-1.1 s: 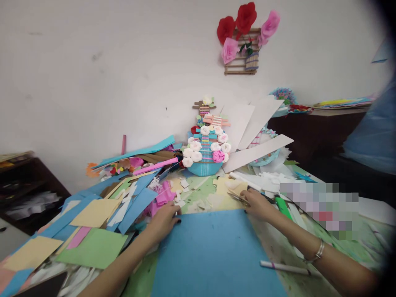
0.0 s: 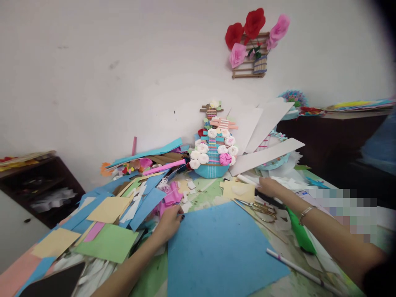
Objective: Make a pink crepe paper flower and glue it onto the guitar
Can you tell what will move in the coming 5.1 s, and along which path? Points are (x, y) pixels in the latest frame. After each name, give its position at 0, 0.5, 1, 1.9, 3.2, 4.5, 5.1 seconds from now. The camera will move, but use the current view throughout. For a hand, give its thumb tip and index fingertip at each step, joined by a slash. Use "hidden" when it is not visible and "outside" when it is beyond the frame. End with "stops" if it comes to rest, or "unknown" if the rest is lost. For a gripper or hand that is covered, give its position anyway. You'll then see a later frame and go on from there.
blue paper guitar with flowers: (213, 154) (213, 154) (211, 156) (204, 163) (205, 167) (216, 170) (215, 171)
left hand: (180, 216)/(183, 216) (186, 210)/(187, 207) (203, 218)/(207, 213) (191, 186)/(180, 172) (195, 186)/(202, 178) (173, 173)/(175, 169) (166, 173)/(169, 174)
right hand: (257, 188)/(258, 184) (251, 182)/(252, 178) unknown

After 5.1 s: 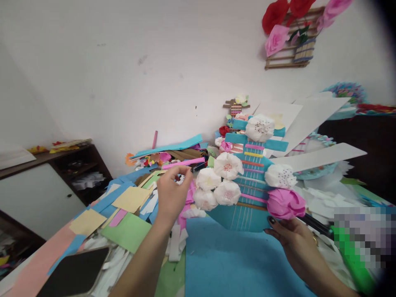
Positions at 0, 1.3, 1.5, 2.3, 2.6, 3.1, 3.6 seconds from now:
blue paper guitar with flowers: (252, 177) (247, 176) (242, 178) (242, 183) (241, 184) (234, 188) (234, 188)
left hand: (190, 171)/(192, 172) (206, 193)/(206, 194) (206, 197)/(209, 185) (207, 210)/(216, 190) (207, 206)/(216, 192) (212, 165)/(206, 151) (241, 151)/(230, 143)
right hand: (268, 220)/(272, 218) (275, 212)/(276, 206) (273, 213)/(272, 205) (269, 218)/(270, 210) (268, 220)/(269, 211) (266, 220)/(266, 212) (265, 221)/(265, 213)

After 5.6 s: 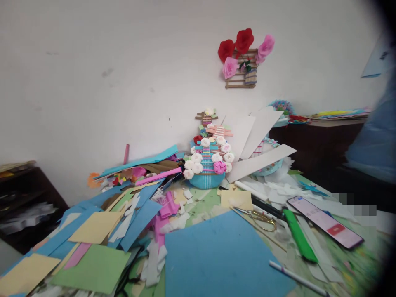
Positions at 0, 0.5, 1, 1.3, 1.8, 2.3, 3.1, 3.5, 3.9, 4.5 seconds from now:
white tissue paper roll: (249, 189) (249, 189) (249, 189) (249, 189) (249, 189) (248, 188) (206, 261) (195, 285) (189, 285) (193, 284)
white tissue sheet: hidden hidden hidden hidden hidden hidden (222, 240) (232, 269) (224, 268) (225, 259)

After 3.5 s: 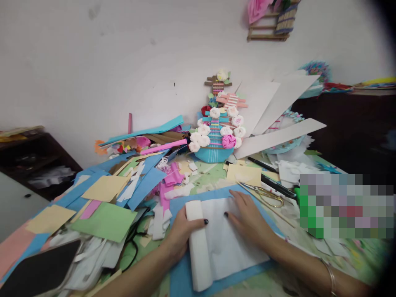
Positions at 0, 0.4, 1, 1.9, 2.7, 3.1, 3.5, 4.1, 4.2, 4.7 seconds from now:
white tissue paper roll: (199, 245) (193, 245) (197, 243) (190, 238) (196, 243) (201, 248) (212, 232) (193, 227) stops
white tissue sheet: (235, 235) (228, 233) (228, 226) (235, 206) (234, 247) stops
white tissue sheet: hidden hidden hidden hidden (215, 237) (219, 245) (232, 230) (229, 215) stops
left hand: (208, 221)/(202, 204) (200, 223)/(201, 199) (196, 213)/(190, 202) (188, 207)/(186, 194) (198, 207)/(205, 202) (204, 211)/(209, 207) (206, 215)/(212, 208) (202, 212)/(198, 208) stops
right hand: (231, 209)/(229, 192) (233, 208)/(240, 213) (240, 197)/(248, 210) (243, 187)/(248, 198) (234, 206)/(235, 195) (216, 230)/(215, 230) (232, 212)/(230, 224) (247, 195)/(251, 210) (247, 195)/(251, 209) (248, 193)/(248, 206)

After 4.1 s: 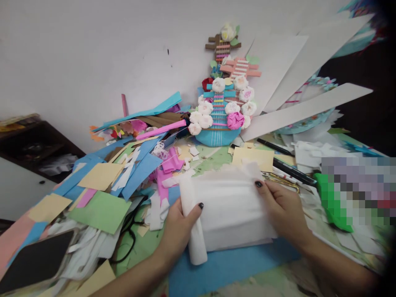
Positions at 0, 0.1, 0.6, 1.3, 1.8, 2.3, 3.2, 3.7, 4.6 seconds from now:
white tissue paper roll: (192, 219) (192, 220) (192, 220) (183, 215) (192, 225) (213, 232) (202, 220) (202, 221) (181, 207)
white tissue sheet: (234, 208) (234, 208) (232, 206) (249, 190) (239, 214) (247, 241) stops
white tissue sheet: hidden hidden hidden hidden hidden (231, 236) (238, 208) (238, 202) (232, 193)
left hand: (202, 203)/(198, 197) (200, 202)/(197, 195) (199, 205)/(195, 197) (192, 195)/(188, 199) (203, 201)/(200, 202) (224, 217)/(224, 204) (211, 202)/(207, 195) (206, 202)/(206, 197) (182, 181)/(185, 186)
right hand: (257, 184)/(261, 201) (257, 184)/(261, 200) (258, 182)/(258, 196) (271, 171)/(261, 178) (247, 190)/(244, 186) (236, 218)/(234, 216) (261, 182)/(271, 203) (265, 180)/(268, 199) (255, 177)/(248, 182)

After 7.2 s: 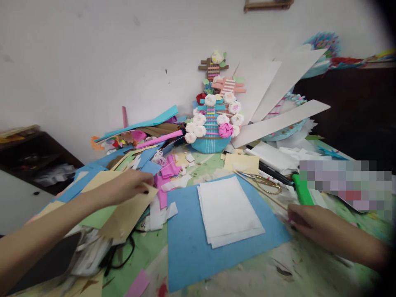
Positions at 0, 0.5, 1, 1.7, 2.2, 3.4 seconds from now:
white pen: (294, 213) (292, 188) (287, 180) (267, 159) (277, 138) (264, 167)
long pale yellow paper piece: (128, 212) (130, 175) stops
small pale yellow paper rectangle: (242, 164) (242, 164) (242, 164) (242, 164) (258, 144) (262, 149)
left hand: (144, 187)/(149, 191) (142, 156)/(143, 155) (140, 157)/(151, 150) (201, 193)/(209, 194) (202, 198)/(208, 196) (186, 189)/(190, 189)
right hand: (292, 220)/(298, 228) (295, 190)/(286, 186) (291, 183)/(285, 180) (262, 160)/(263, 159) (270, 142)/(272, 143) (236, 194)/(238, 195)

